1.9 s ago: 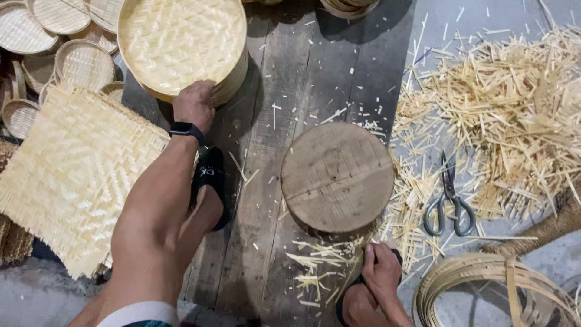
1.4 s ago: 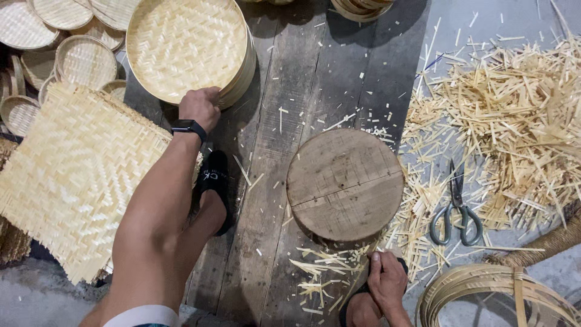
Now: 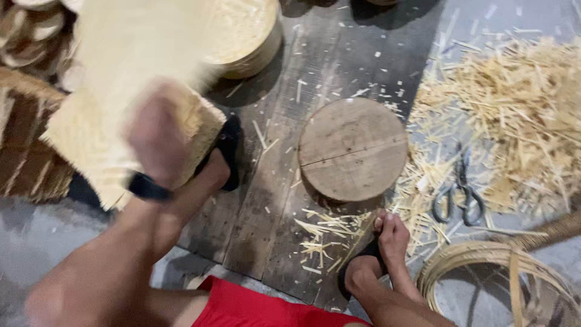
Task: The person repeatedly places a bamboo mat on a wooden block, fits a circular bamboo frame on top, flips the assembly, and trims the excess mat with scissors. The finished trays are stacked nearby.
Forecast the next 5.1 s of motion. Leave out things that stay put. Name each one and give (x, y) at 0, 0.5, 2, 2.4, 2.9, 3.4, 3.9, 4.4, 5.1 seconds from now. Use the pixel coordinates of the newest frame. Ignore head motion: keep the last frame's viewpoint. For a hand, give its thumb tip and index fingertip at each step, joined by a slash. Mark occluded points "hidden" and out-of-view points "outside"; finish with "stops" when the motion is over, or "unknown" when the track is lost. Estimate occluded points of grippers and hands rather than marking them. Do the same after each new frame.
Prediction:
square woven bamboo mat: (145, 59) (355, 162) (345, 162) (330, 156) (354, 156) stops
circular bamboo hoop: hidden hidden hidden outside (449, 170) (391, 154) (359, 143) (351, 159) (350, 162)
left hand: (171, 120)/(177, 108) (307, 163)/(303, 163) (296, 157)/(283, 158) (291, 154)/(279, 148) (346, 105)/(366, 125) (309, 109)/(312, 125) (291, 123)/(298, 121) (299, 146)/(300, 136) (304, 147)/(303, 141)
right hand: (391, 212)/(384, 213) (390, 183)/(399, 186) (367, 206)/(383, 185) outside (478, 300)/(457, 274) (528, 156)/(487, 175) (433, 172)/(438, 165) (408, 180)/(415, 177) (407, 179)/(414, 176)

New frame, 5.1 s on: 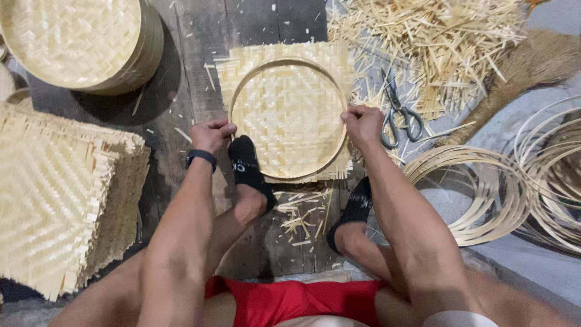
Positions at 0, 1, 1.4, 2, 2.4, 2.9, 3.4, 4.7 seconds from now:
square woven bamboo mat: (288, 113) (295, 115) (296, 113) (292, 128) (292, 132) (286, 123) (284, 113) (296, 145)
circular bamboo hoop: (289, 119) (297, 125) (295, 124) (293, 131) (292, 133) (286, 124) (284, 114) (296, 141)
left hand: (236, 123)/(233, 117) (283, 58)/(283, 55) (283, 60)/(281, 53) (287, 62)/(282, 74) (272, 59)/(265, 71) (233, 61)/(231, 69) (214, 114)/(214, 118) (281, 160)/(266, 128)
right hand: (344, 113)/(349, 108) (276, 184)/(271, 152) (274, 140)/(274, 122) (320, 64)/(322, 73) (326, 73)/(324, 94) (341, 68)/(346, 74) (367, 123)/(374, 123) (309, 138)/(306, 109)

